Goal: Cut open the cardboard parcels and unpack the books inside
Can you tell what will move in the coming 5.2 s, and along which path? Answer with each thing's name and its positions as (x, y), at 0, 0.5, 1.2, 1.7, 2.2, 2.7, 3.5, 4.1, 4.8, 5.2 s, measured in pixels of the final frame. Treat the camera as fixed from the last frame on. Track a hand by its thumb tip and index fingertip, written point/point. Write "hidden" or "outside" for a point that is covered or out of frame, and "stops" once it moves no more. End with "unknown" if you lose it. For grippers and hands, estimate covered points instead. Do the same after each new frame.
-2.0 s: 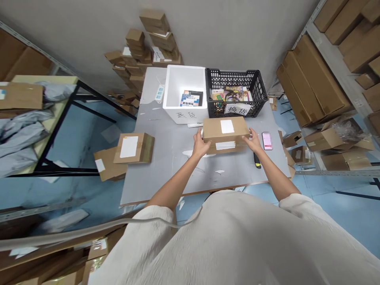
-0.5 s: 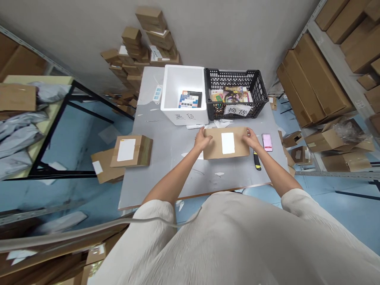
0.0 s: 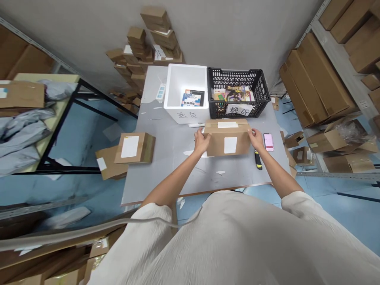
long taped cardboard parcel with white labels: (227, 137) (227, 142) (226, 144) (209, 142) (202, 142) (197, 142) (238, 137) (228, 138) (209, 138) (203, 141)
left hand: (210, 135)/(203, 128) (212, 147)/(214, 138) (223, 156)/(225, 147) (223, 149)/(224, 138) (193, 150)/(198, 138) (178, 148)/(184, 140) (225, 143)/(227, 135) (233, 142)/(232, 137) (195, 142)/(191, 141) (182, 148)/(182, 142)
right hand: (247, 130)/(250, 129) (248, 140)/(249, 142) (246, 144)/(245, 142) (227, 138)/(223, 135) (219, 144)/(222, 137) (211, 144)/(214, 135) (249, 139)/(251, 130) (247, 131)/(244, 127) (230, 143)/(231, 140) (221, 143)/(224, 140)

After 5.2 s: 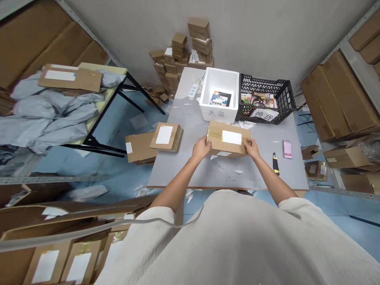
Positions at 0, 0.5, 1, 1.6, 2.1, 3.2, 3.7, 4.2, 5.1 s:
long taped cardboard parcel with white labels: (229, 139) (243, 141) (246, 143) (244, 142) (243, 143) (248, 143) stops
black and yellow utility knife: (275, 164) (275, 164) (275, 164) (275, 164) (277, 161) (250, 139) (242, 138) (240, 138) (244, 138)
left hand: (211, 142)/(211, 136) (227, 147)/(227, 143) (232, 148)/(231, 138) (240, 150)/(238, 143) (239, 151)/(237, 143) (246, 153)/(246, 144) (239, 153)/(244, 147) stops
right hand: (245, 142)/(246, 140) (258, 144)/(259, 143) (263, 149)/(262, 144) (275, 164)/(275, 162) (270, 166)/(273, 163) (248, 141)/(245, 140) (243, 140)/(242, 139) stops

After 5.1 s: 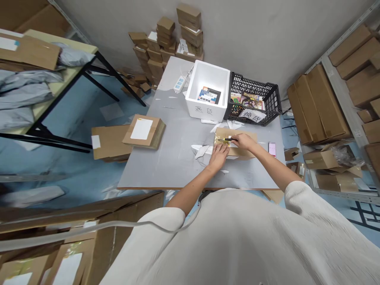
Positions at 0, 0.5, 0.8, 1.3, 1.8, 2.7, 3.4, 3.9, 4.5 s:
black and yellow utility knife: (230, 139) (234, 140) (239, 140) (248, 141) (260, 144) (268, 146) (263, 145) (257, 144) (260, 148)
left hand: (225, 155)/(230, 148) (224, 155)/(229, 148) (223, 156)/(229, 148) (223, 156)/(228, 147) (226, 153)/(227, 145) (240, 156)/(243, 144) stops
right hand: (232, 141)/(231, 142) (236, 142)/(236, 142) (240, 142)/(241, 143) (250, 144)/(249, 144) (263, 145)/(262, 145) (269, 147)/(266, 147) (264, 147)/(262, 147) (262, 144)/(257, 145) (261, 150)/(260, 152)

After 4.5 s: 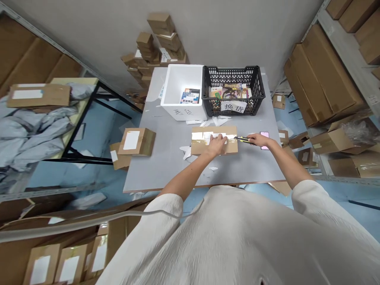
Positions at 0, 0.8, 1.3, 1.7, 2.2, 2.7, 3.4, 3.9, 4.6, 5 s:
black and yellow utility knife: (245, 140) (248, 145) (252, 143) (248, 141) (246, 142) (246, 142) (256, 136) (242, 133) (226, 130) (231, 139)
left hand: (223, 153)/(226, 141) (224, 153)/(227, 140) (224, 152)/(228, 135) (225, 138)/(227, 127) (227, 138)/(228, 126) (226, 138)/(227, 126) (226, 139)/(227, 127) (219, 144)/(218, 135) (210, 149)/(210, 146) (208, 143)/(209, 144)
right hand: (246, 142)/(247, 144) (245, 146)/(248, 148) (251, 143)/(252, 144) (249, 143)/(246, 140) (248, 146)/(245, 139) (247, 145)/(244, 139) (255, 140)/(254, 133) (242, 137)/(241, 131) (227, 134)/(227, 129) (232, 143)/(233, 138)

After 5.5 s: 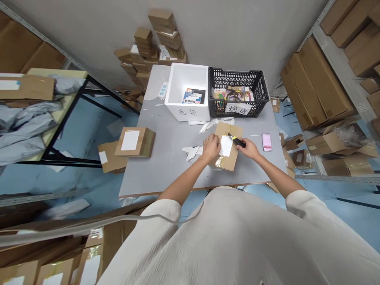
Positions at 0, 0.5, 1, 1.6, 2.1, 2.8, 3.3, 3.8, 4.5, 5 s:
long taped cardboard parcel with white labels: (226, 146) (223, 147) (221, 140) (217, 142) stops
black and yellow utility knife: (238, 142) (237, 131) (244, 137) (249, 139) (250, 142) (249, 143) (250, 149) (252, 146) (247, 147) (246, 146)
left hand: (219, 144)/(220, 139) (237, 159)/(233, 141) (222, 158)/(233, 142) (229, 155)/(233, 141) (229, 156)/(233, 142) (229, 156)/(232, 143) (229, 156)/(233, 143) (231, 150)/(233, 135) (228, 142)/(231, 130) (228, 141)/(230, 132)
right hand: (237, 146)/(238, 141) (237, 136)/(238, 133) (244, 142)/(244, 140) (248, 139)/(249, 144) (251, 143)/(252, 145) (250, 144)/(249, 146) (250, 150)/(249, 151) (250, 145)/(251, 145) (249, 151)/(247, 145) (248, 150)/(246, 144)

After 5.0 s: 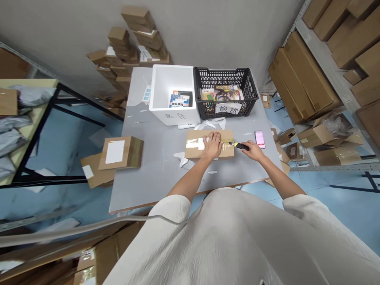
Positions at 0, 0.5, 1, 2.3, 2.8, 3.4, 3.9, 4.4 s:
long taped cardboard parcel with white labels: (210, 143) (209, 144) (209, 144) (210, 144) (212, 143) (212, 146) (219, 157) (217, 144)
black and yellow utility knife: (240, 146) (240, 146) (240, 145) (245, 142) (232, 143) (235, 140) (243, 135) (242, 137)
left hand: (221, 143)/(221, 133) (222, 143)/(221, 133) (221, 142)/(219, 134) (220, 142)/(218, 134) (202, 158)/(195, 143) (203, 159)/(194, 141) (206, 151)/(200, 144) (199, 153)/(197, 142)
right hand: (242, 149)/(240, 144) (241, 149)/(239, 143) (241, 149)/(240, 144) (243, 145)/(245, 141) (231, 147)/(231, 142) (232, 145)/(234, 141) (240, 137)/(242, 136) (239, 140)/(240, 139)

